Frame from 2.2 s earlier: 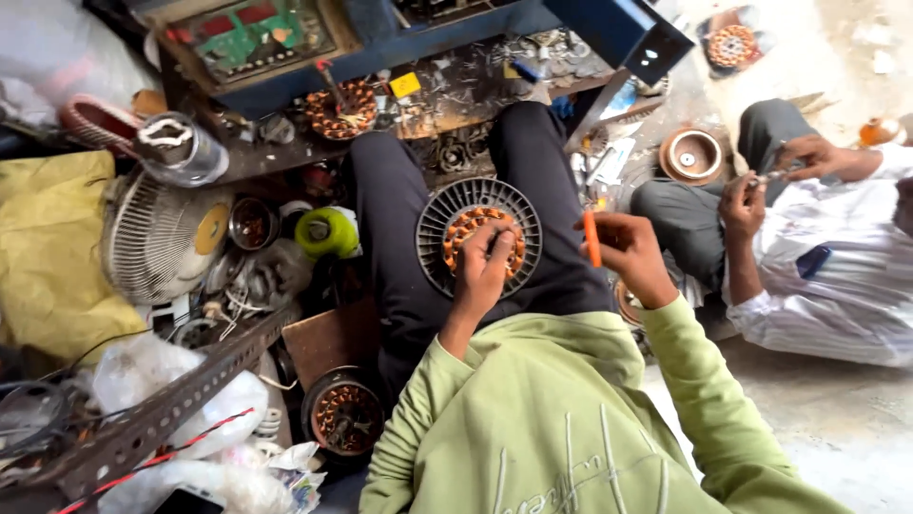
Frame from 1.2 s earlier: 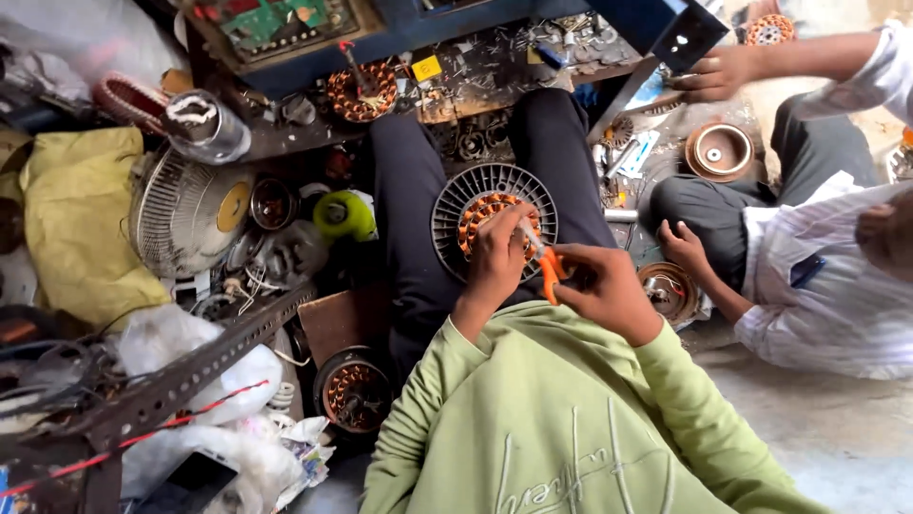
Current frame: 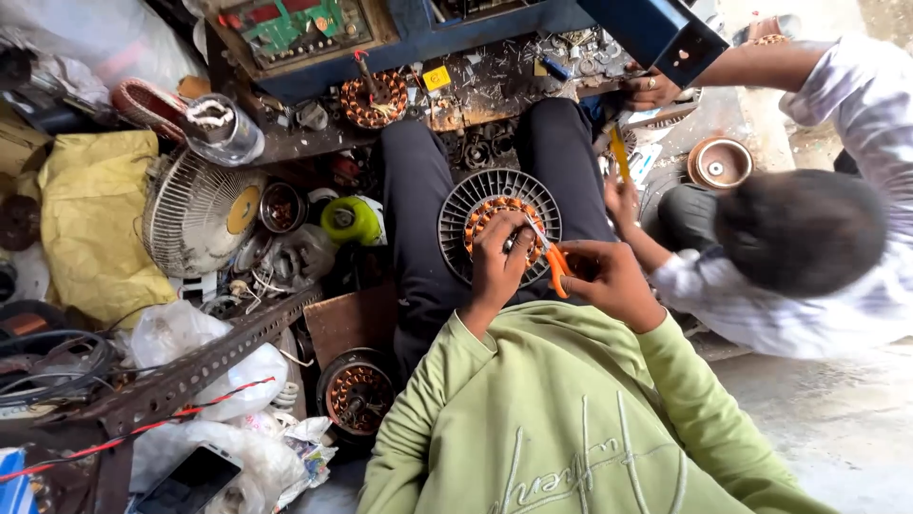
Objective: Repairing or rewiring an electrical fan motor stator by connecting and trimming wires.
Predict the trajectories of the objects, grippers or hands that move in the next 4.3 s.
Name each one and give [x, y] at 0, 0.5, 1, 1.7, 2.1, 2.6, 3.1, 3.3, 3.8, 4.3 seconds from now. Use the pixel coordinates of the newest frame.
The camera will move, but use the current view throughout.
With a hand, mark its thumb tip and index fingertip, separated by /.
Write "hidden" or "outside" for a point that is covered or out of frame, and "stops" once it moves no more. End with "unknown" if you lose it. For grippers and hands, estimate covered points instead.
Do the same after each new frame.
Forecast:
orange-handled scissors: [551, 257] [553, 257] [553, 253] [547, 222] [560, 240] stops
copper-wound fan stator: [504, 233] [510, 236] [509, 237] [511, 212] [538, 199] [547, 190] [524, 209] [513, 215] [499, 217] [491, 249]
hacksaw blade with orange end: hidden hidden hidden hidden hidden hidden hidden outside [719, 248] [700, 241]
left hand: [530, 228]/[527, 222] [534, 226]/[533, 229] [534, 231]/[535, 234] [522, 230]/[521, 232] [546, 221]/[544, 224] [557, 220]/[551, 221] [533, 239]/[531, 238] [526, 239]/[519, 243] [508, 243]/[507, 247] [495, 250]/[499, 246]
right hand: [559, 281]/[553, 250] [563, 282]/[556, 244] [568, 278]/[561, 252] [551, 247]/[559, 231] [575, 174]/[581, 141] [444, 13]/[445, 9] outside [492, 37]/[480, 28] [704, 287]/[709, 267] [686, 264]/[698, 249]

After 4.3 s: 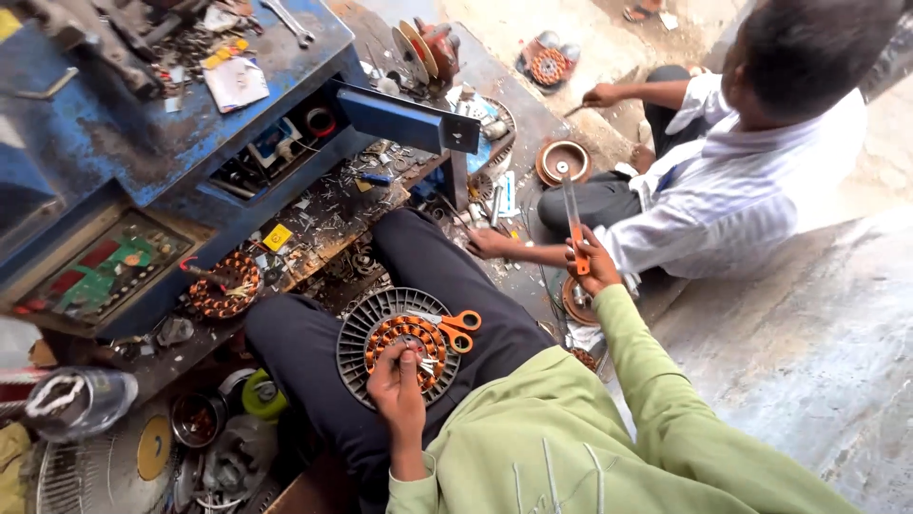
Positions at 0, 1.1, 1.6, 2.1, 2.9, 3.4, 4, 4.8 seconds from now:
orange-handled scissors: [447, 327] [447, 327] [447, 327] [448, 315] [452, 296] [458, 293] [464, 315] [458, 321]
copper-wound fan stator: [405, 353] [409, 338] [415, 332] [415, 327] [394, 339] [393, 340] [404, 335] [403, 336]
hacksaw blade with orange end: [573, 224] [572, 231] [555, 222] [508, 195] stops
left hand: [408, 352]/[411, 344] [432, 323]/[432, 316] [435, 316]/[434, 311] [437, 312]/[443, 306] [419, 341]/[384, 338] [419, 322]/[408, 319] [423, 314]/[417, 310] [424, 316]/[420, 307]
right hand: [579, 242]/[581, 223] [589, 213]/[585, 212] [450, 311]/[440, 302] [447, 290]/[451, 297] [468, 313]/[451, 287] [476, 299]/[468, 283] [478, 333]/[455, 303] [474, 334]/[449, 305]

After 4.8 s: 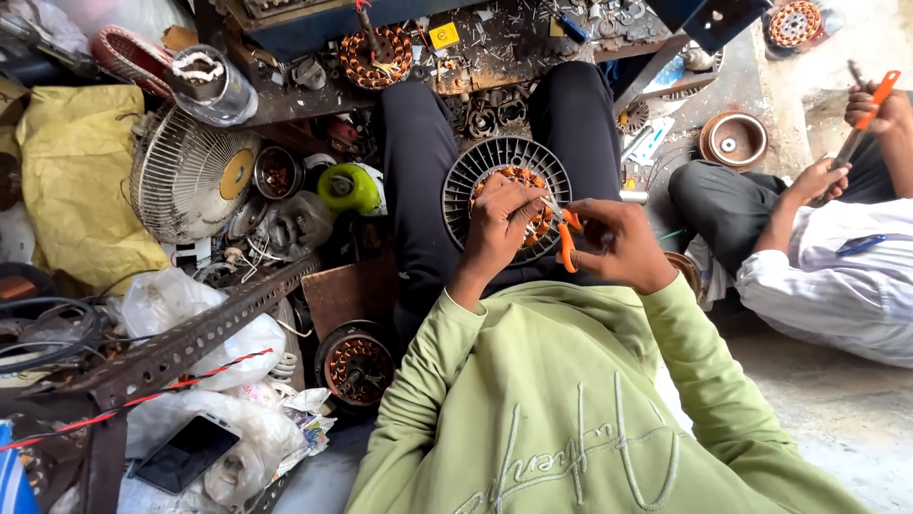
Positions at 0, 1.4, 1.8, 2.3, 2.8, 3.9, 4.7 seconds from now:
orange-handled scissors: [564, 231] [582, 234] [572, 221] [573, 225] stops
copper-wound fan stator: [512, 207] [512, 209] [519, 214] [519, 225] [519, 220] [527, 228] [518, 216]
left hand: [546, 202]/[546, 191] [549, 205]/[549, 201] [545, 203]/[548, 200] [544, 212]/[545, 204] [540, 212]/[547, 201] [513, 200]/[538, 190] [509, 211]/[520, 197]
right hand: [571, 253]/[566, 212] [587, 263]/[573, 230] [579, 234]/[584, 214] [548, 202]/[553, 203] [622, 146]/[606, 159] [537, 229]/[536, 214] [530, 205]/[532, 206]

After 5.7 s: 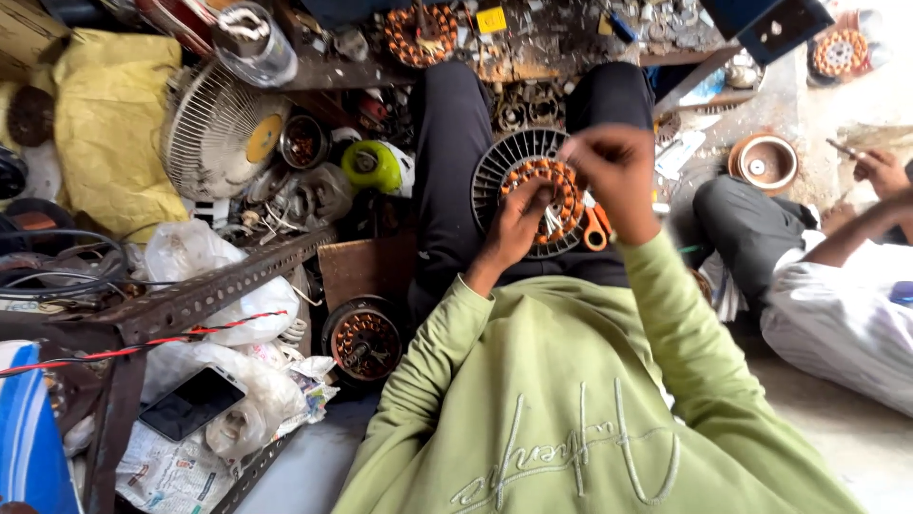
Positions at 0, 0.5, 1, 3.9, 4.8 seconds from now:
copper-wound fan stator: [542, 198] [548, 199] [513, 203] stops
left hand: [549, 190]/[560, 185] [560, 193]/[560, 183] [493, 157]/[491, 150] [438, 59]/[440, 47] [437, 146]/[437, 134]
right hand: [568, 148]/[570, 150] [611, 206]/[612, 200] [589, 203]/[596, 192] unknown

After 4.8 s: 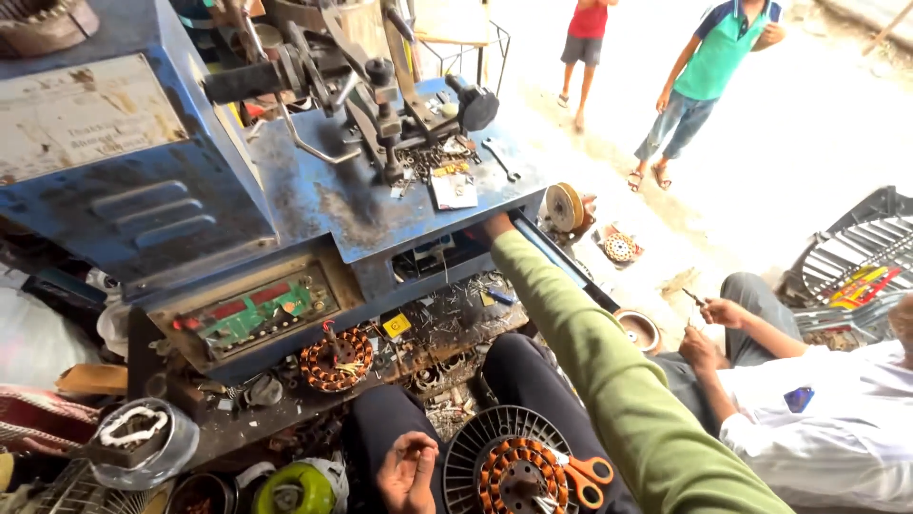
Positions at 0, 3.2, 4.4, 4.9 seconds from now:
left hand: [430, 450]/[424, 438] outside outside outside
right hand: [459, 207]/[453, 186] outside [696, 491]/[688, 485] [707, 480]/[701, 477]

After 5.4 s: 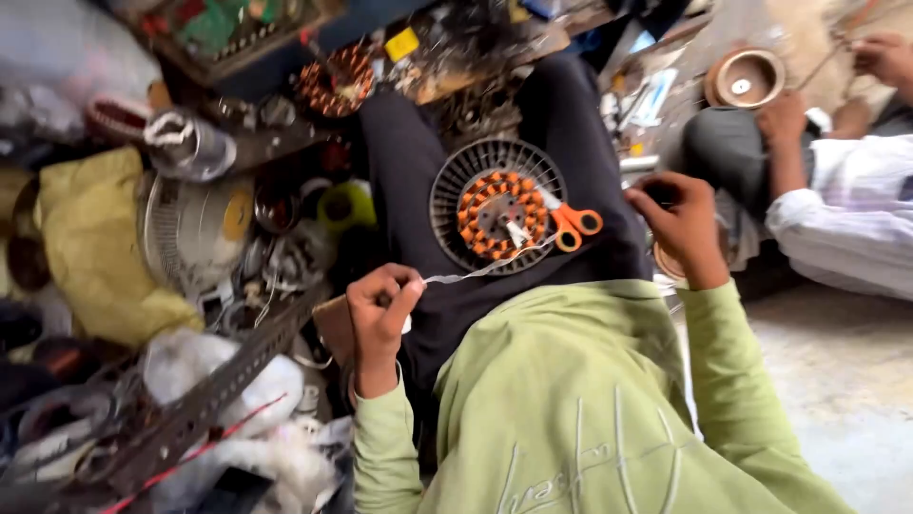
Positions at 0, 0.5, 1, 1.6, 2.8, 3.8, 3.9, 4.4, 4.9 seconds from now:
orange-handled scissors: [566, 217] [586, 198] [516, 311] [505, 329] [507, 337] [521, 353] [521, 350] [522, 353] [621, 217]
length of white string: [482, 270] [471, 260] [467, 268] [471, 266] [476, 284] hidden hidden [465, 301] [455, 277]
left hand: [418, 284]/[396, 309] [413, 278]/[393, 308] [416, 282]/[399, 314] [411, 292]/[398, 320] [477, 298]/[467, 307] [477, 316]/[461, 312] [474, 317]/[455, 313] [469, 322]/[449, 318] [442, 260]/[430, 267]
right hand: [630, 197]/[632, 196] [601, 223]/[603, 192] [556, 322]/[507, 340] [535, 344]/[493, 370] [522, 379]/[510, 366] [544, 366]/[520, 365] [543, 364]/[519, 362] [546, 362]/[528, 362] [600, 237]/[609, 213]

